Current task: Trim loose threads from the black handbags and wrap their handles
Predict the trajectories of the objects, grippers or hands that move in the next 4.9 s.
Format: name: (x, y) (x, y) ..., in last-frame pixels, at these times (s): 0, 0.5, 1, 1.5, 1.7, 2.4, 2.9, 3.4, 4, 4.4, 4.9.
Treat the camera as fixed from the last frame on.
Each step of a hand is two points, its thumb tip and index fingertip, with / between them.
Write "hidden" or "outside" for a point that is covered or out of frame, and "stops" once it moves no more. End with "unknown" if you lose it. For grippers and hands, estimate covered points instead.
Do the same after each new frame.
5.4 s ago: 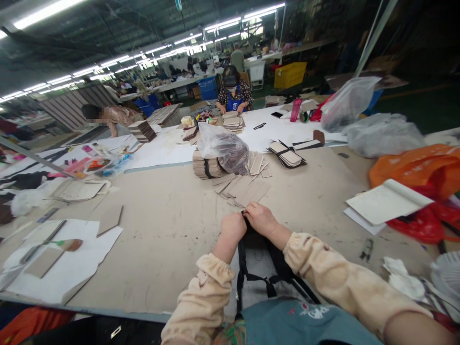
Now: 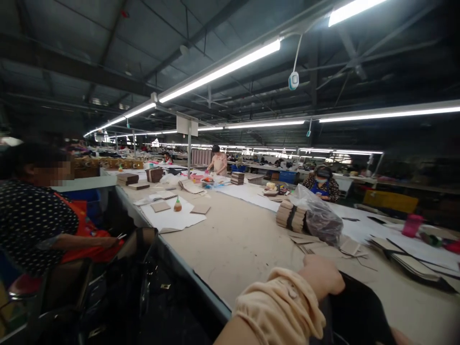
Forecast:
black handbag: (356, 314) outside outside outside outside outside outside outside outside outside outside
left hand: (336, 286)/(336, 281) (358, 292)/(343, 293) (358, 292)/(346, 292) (368, 299)/(372, 298) (369, 298)/(369, 298) (384, 307)/(392, 317) (374, 307)/(366, 305) (377, 304)/(361, 302) (380, 306)/(365, 303) (385, 307)/(369, 305) (412, 324)/(413, 321)

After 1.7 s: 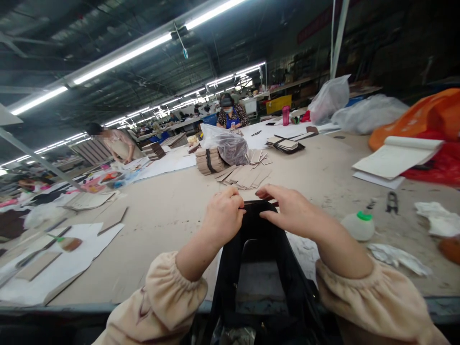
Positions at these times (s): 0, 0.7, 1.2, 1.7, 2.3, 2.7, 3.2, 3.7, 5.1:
black handbag: (260, 276) (260, 277) (257, 278) (255, 278) (255, 277) (269, 275) (275, 274) stops
left hand: (243, 210)/(243, 209) (251, 210)/(257, 213) (247, 214)/(244, 215) (248, 210)/(242, 216) (250, 210)/(244, 214) (253, 208)/(247, 213) (266, 210)/(267, 206) (263, 210)/(263, 209) (269, 214)/(268, 210)
right hand: (265, 213)/(257, 198) (264, 211)/(260, 212) (261, 210)/(260, 213) (262, 206)/(259, 211) (261, 206)/(260, 211) (277, 216)/(271, 191) (283, 213)/(271, 196) (286, 214)/(271, 197) (283, 210)/(268, 203)

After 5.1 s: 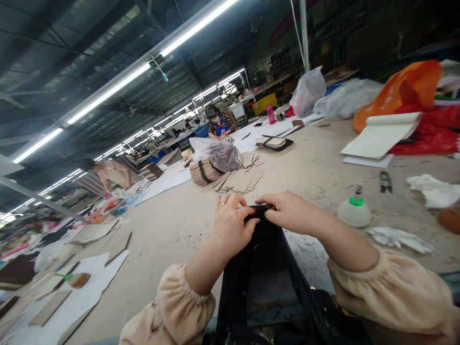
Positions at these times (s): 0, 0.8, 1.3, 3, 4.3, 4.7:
black handbag: (267, 280) (268, 284) (271, 283) (269, 272) (256, 233) (251, 251)
right hand: (269, 212)/(255, 207) (267, 218)/(251, 207) (268, 220)/(248, 210) (261, 212)/(260, 220) (259, 212)/(256, 209) (260, 209)/(256, 213)

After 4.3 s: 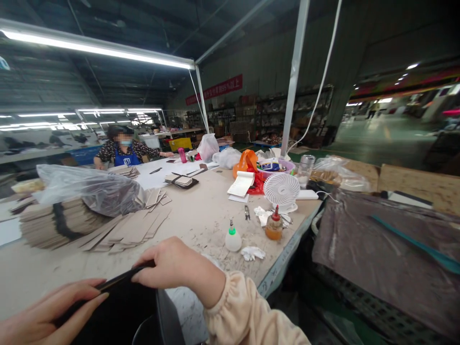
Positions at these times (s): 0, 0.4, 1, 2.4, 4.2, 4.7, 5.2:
black handbag: (126, 316) outside outside outside (151, 309) outside outside
right hand: (136, 279)/(135, 275) (138, 274)/(134, 281) (138, 276)/(134, 284) (137, 276)/(132, 287) (143, 278)/(149, 277) (145, 275)/(154, 280) (144, 275)/(156, 282)

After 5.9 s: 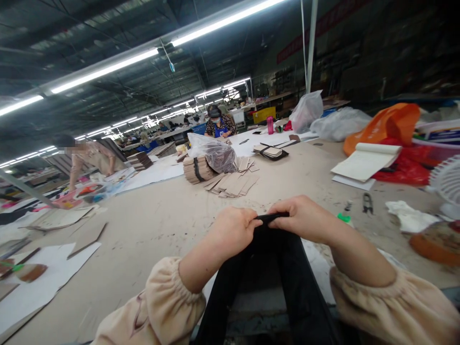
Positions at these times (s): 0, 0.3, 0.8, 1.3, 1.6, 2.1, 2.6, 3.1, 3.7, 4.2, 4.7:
black handbag: (262, 286) (261, 286) (263, 284) (264, 284) (262, 283) (262, 286) (262, 285) (266, 289) (272, 294) stops
left hand: (259, 221)/(252, 228) (259, 220)/(254, 230) (260, 224)/(253, 224) (263, 219)/(255, 230) (260, 217)/(253, 229) (246, 226)/(247, 225) (246, 219)/(244, 226) (258, 217)/(250, 224) (256, 214)/(248, 225) (264, 212)/(262, 215) (247, 209)/(248, 217)
right hand: (273, 224)/(267, 226) (272, 223)/(268, 227) (269, 224)/(268, 228) (274, 224)/(267, 226) (268, 219)/(267, 226) (267, 218)/(273, 227) (267, 217)/(274, 226) (269, 217)/(261, 207) (273, 215)/(272, 216) (273, 212)/(270, 219) (276, 216)/(281, 230)

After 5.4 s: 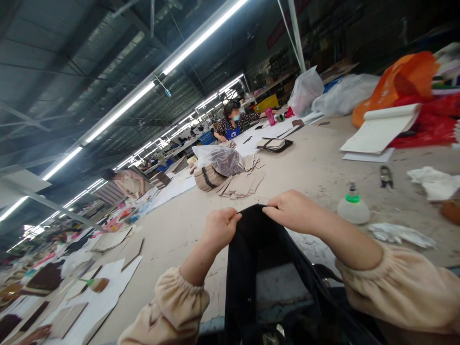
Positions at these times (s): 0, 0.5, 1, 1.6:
black handbag: (275, 283) (276, 283) (279, 282) (282, 315)
left hand: (239, 215)/(236, 226) (254, 213)/(244, 216) (239, 197)/(243, 214) outside/(228, 325)
right hand: (268, 207)/(276, 220) (267, 208)/(274, 218) (261, 201)/(266, 213) (332, 244)/(321, 254)

